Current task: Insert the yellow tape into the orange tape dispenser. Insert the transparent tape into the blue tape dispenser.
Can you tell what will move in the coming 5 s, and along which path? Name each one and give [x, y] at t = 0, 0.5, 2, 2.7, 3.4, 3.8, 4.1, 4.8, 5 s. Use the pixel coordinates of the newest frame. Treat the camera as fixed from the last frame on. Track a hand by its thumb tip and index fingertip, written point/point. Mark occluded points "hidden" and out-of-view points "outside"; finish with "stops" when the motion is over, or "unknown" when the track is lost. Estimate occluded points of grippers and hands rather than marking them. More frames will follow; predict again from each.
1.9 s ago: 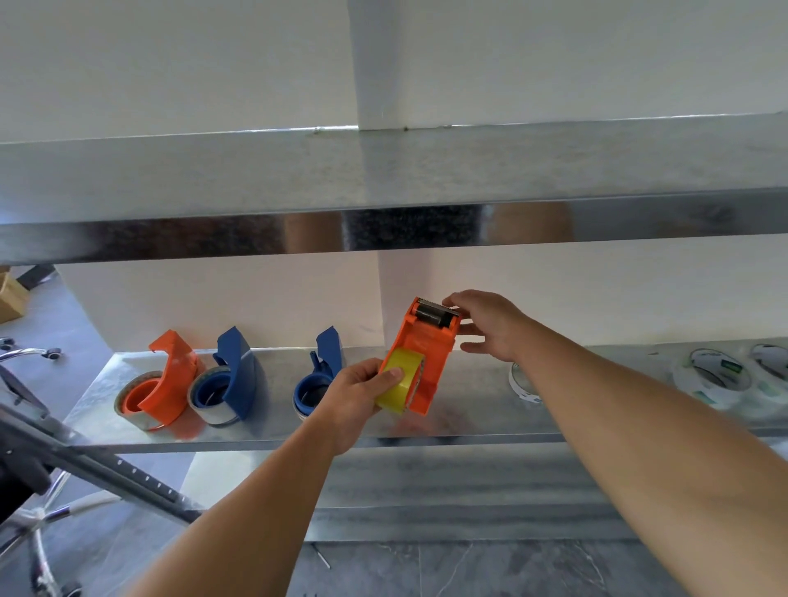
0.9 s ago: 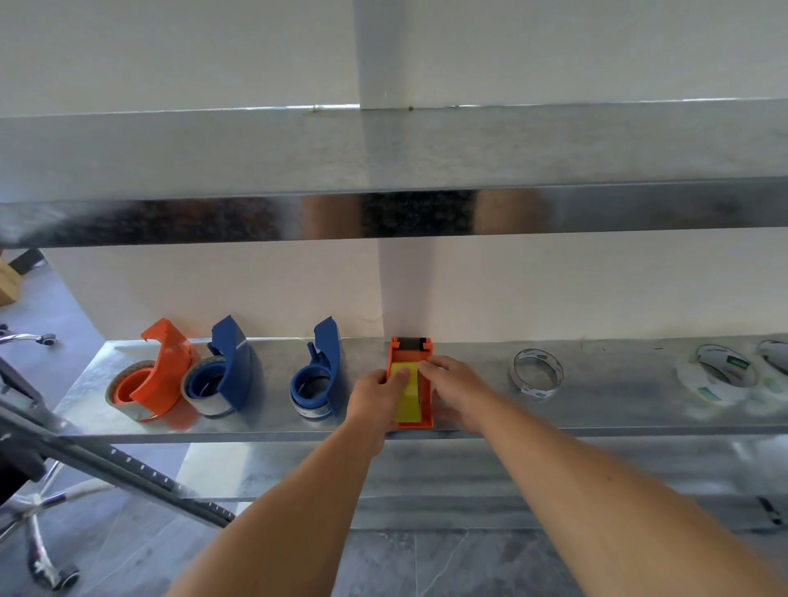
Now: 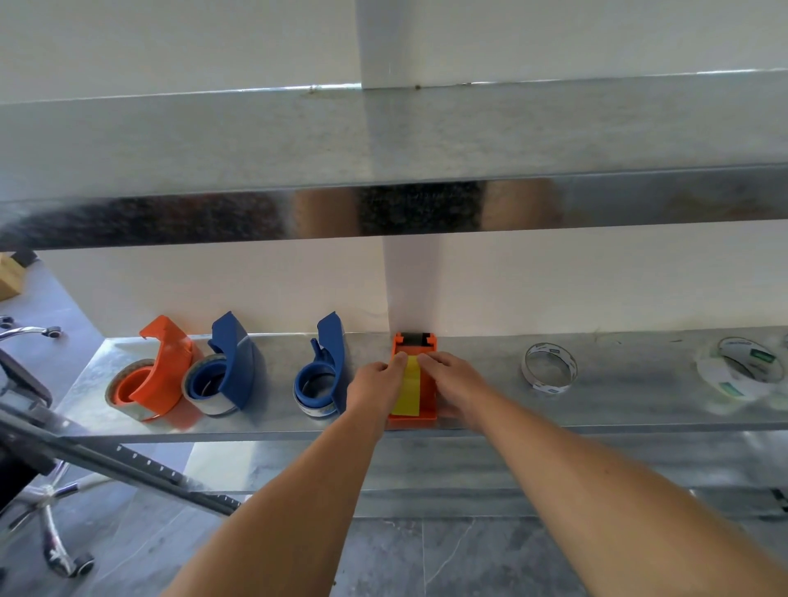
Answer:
nearly empty tape roll core: [319, 393] [319, 393] [319, 393] [319, 393] [319, 393] [317, 390] [317, 387] [303, 388] [305, 387]
left hand: [398, 350]/[395, 370] [395, 349]/[401, 363] [324, 399]/[300, 365] [267, 394]/[249, 360] [300, 396]/[281, 359] [315, 409]/[297, 363] [317, 410]/[300, 362] [299, 406]/[294, 358] [301, 410]/[289, 350]
right hand: [416, 355]/[412, 359] [417, 352]/[412, 356] [390, 383]/[390, 358] [318, 377]/[331, 351] [331, 370]/[351, 349] [332, 370]/[343, 347] [328, 368]/[342, 345] [339, 364]/[340, 342] [335, 364]/[341, 342]

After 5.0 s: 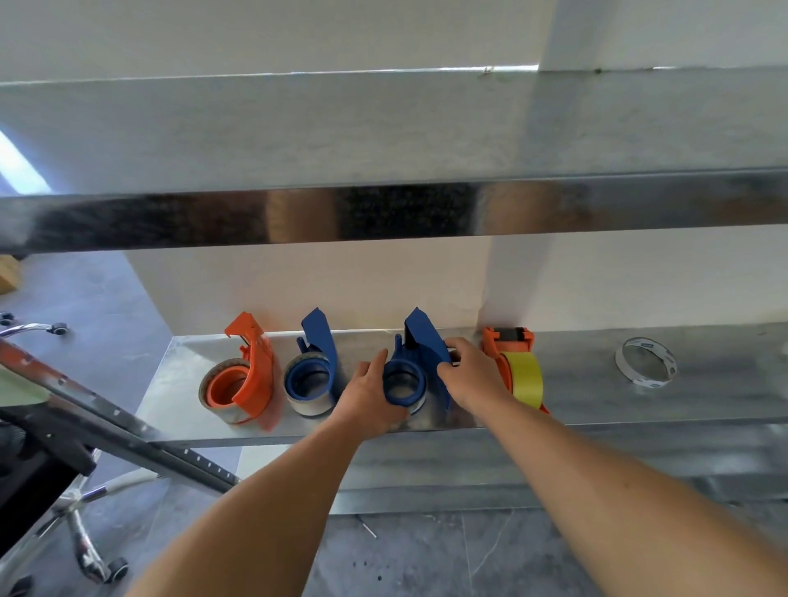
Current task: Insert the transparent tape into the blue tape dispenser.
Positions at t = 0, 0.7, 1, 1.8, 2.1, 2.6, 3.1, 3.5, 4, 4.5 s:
nearly empty tape roll core: [404, 385] [401, 358] [394, 338] [413, 347] [448, 379] [592, 416] [743, 415] [729, 390] [703, 355] [674, 362]
left hand: [408, 409]/[384, 347] [413, 379]/[375, 323] [406, 368]/[364, 305] [427, 391]/[383, 322] [457, 439]/[420, 354] [650, 512]/[590, 397] outside/[765, 394] outside/[753, 372] [768, 381]/[724, 326] [753, 378]/[696, 332]
right hand: [444, 361]/[442, 338] [433, 342]/[440, 321] [420, 353]/[429, 318] [436, 389]/[445, 314] [471, 441]/[488, 362] [636, 495]/[660, 413] outside outside outside/[782, 333] [751, 378]/[735, 333]

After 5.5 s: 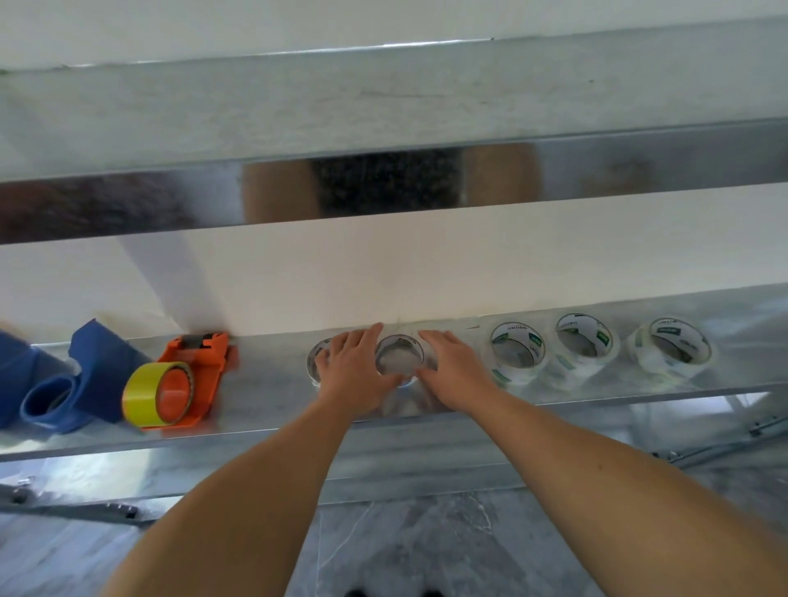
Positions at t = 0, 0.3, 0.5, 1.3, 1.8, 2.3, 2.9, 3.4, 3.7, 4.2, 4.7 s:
transparent tape roll with green print: [516, 352] [516, 352] [516, 352] [512, 344] [456, 335] [413, 346] [404, 359] [367, 350] [313, 363] [189, 412] [118, 438]
left hand: [404, 369]/[377, 320] [401, 345]/[386, 308] [436, 348]/[421, 310] [447, 351]/[426, 324] [437, 347]/[428, 325] [378, 362]/[394, 311] [384, 393]/[372, 346] [373, 386]/[336, 360] [325, 401]/[284, 384] [165, 461]/[144, 440] [50, 478]/[51, 451]
right hand: [416, 366]/[421, 329] [442, 349]/[450, 318] [473, 358]/[484, 330] [511, 364]/[500, 352] [480, 340]/[474, 328] [430, 348]/[414, 338] [436, 330]/[420, 322] [415, 344]/[420, 331] [342, 362]/[344, 355] [177, 418]/[178, 384] [100, 432]/[98, 415]

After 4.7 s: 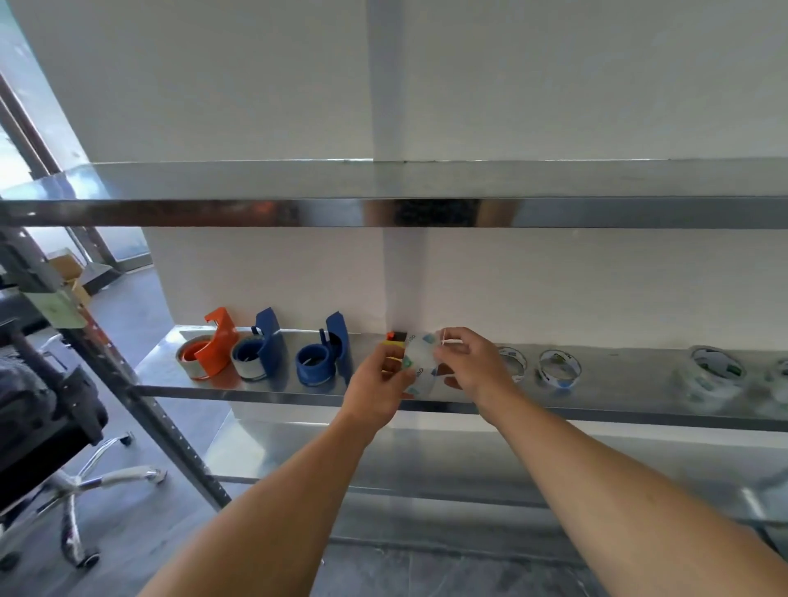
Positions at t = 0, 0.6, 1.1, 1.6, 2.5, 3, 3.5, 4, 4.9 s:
transparent tape roll with green print: [422, 361] [387, 344] [327, 321] [296, 318] [291, 330] [311, 340] [309, 338] [296, 334] [315, 358]
left hand: [411, 365]/[408, 352] [359, 343]/[353, 304] [318, 327]/[313, 306] [286, 319]/[284, 312] [287, 326]/[287, 328] [291, 333]/[299, 332] [298, 334]/[293, 327] [283, 330]/[275, 321] [297, 354]/[301, 356]
right hand: [436, 345]/[435, 335] [393, 321]/[379, 309] [347, 291]/[343, 284] [305, 299]/[318, 293] [337, 334]/[348, 322] [332, 328]/[343, 316] [328, 317]/[330, 320] [345, 350]/[349, 336] [345, 350]/[348, 337]

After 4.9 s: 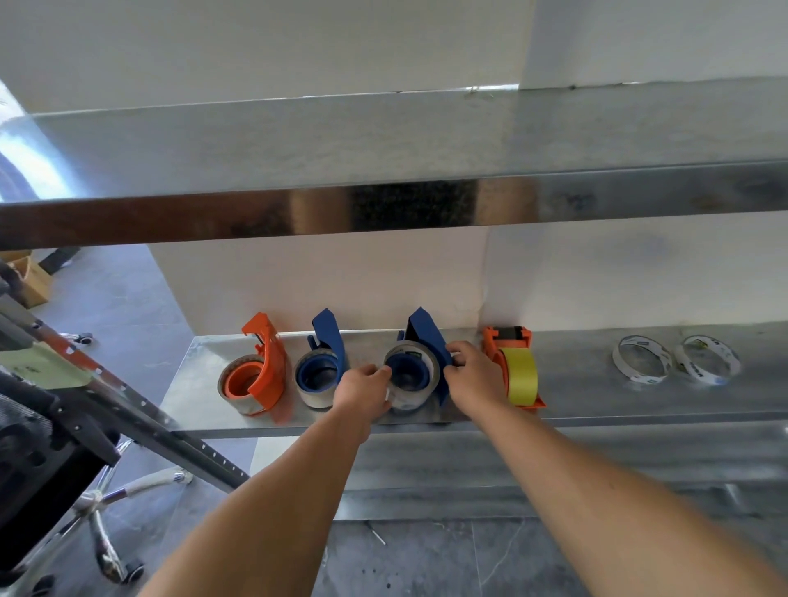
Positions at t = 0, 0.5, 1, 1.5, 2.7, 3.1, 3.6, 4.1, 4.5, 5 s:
blue tape dispenser: [419, 359] [414, 363] [417, 359] [418, 375] [414, 377] [414, 374] [415, 372] [413, 364] stops
transparent tape roll with green print: [409, 374] [405, 380] [406, 372] [411, 385] [414, 397] [412, 393] [412, 392] [408, 387] stops
left hand: [385, 371]/[388, 372] [382, 380]/[380, 377] [387, 366]/[380, 359] [408, 380]/[400, 363] [409, 374]/[407, 387] [408, 382]/[407, 386] [407, 384]/[411, 384] [399, 385]/[405, 382] [396, 387]/[401, 383] [395, 391]/[400, 389]
right hand: [453, 363]/[449, 342] [439, 362]/[442, 341] [444, 375]/[444, 360] [442, 366]/[439, 361] [412, 350]/[415, 358] [426, 352]/[425, 358] [426, 348]/[428, 350] [429, 340]/[429, 348] [429, 344]/[427, 343] [426, 325]/[423, 330]

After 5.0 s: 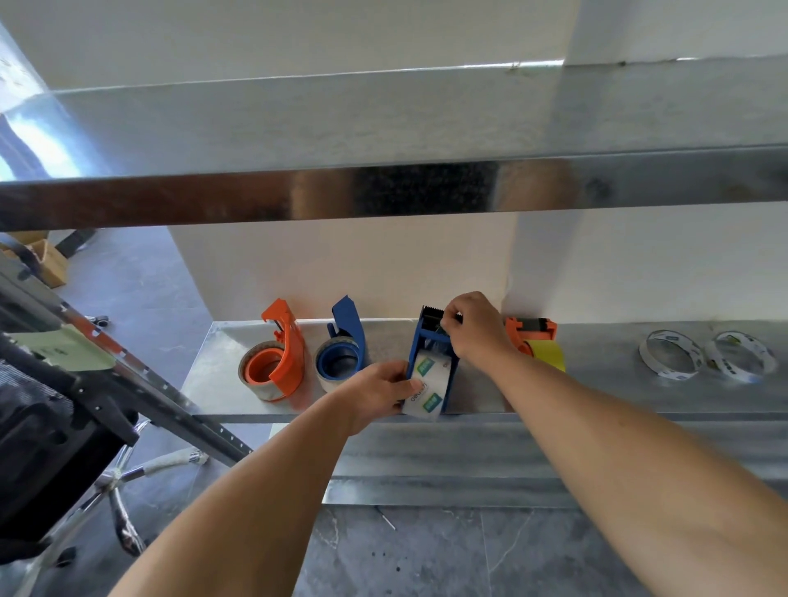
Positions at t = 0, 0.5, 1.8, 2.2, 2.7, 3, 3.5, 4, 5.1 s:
left hand: [418, 383]/[422, 380] [420, 360]/[416, 370] [425, 367]/[422, 374] [426, 377]/[416, 363] [421, 370]/[407, 337] [421, 378]/[417, 332] [421, 383]/[414, 335] [422, 389]/[415, 340] [435, 387]/[424, 336]
right hand: [450, 316]/[446, 320] [434, 312]/[433, 319] [445, 304]/[439, 310] [452, 290]/[446, 296] [444, 292]/[440, 296] [455, 298]/[445, 300] [452, 284]/[449, 291] [449, 304]/[451, 317] [469, 297]/[462, 305]

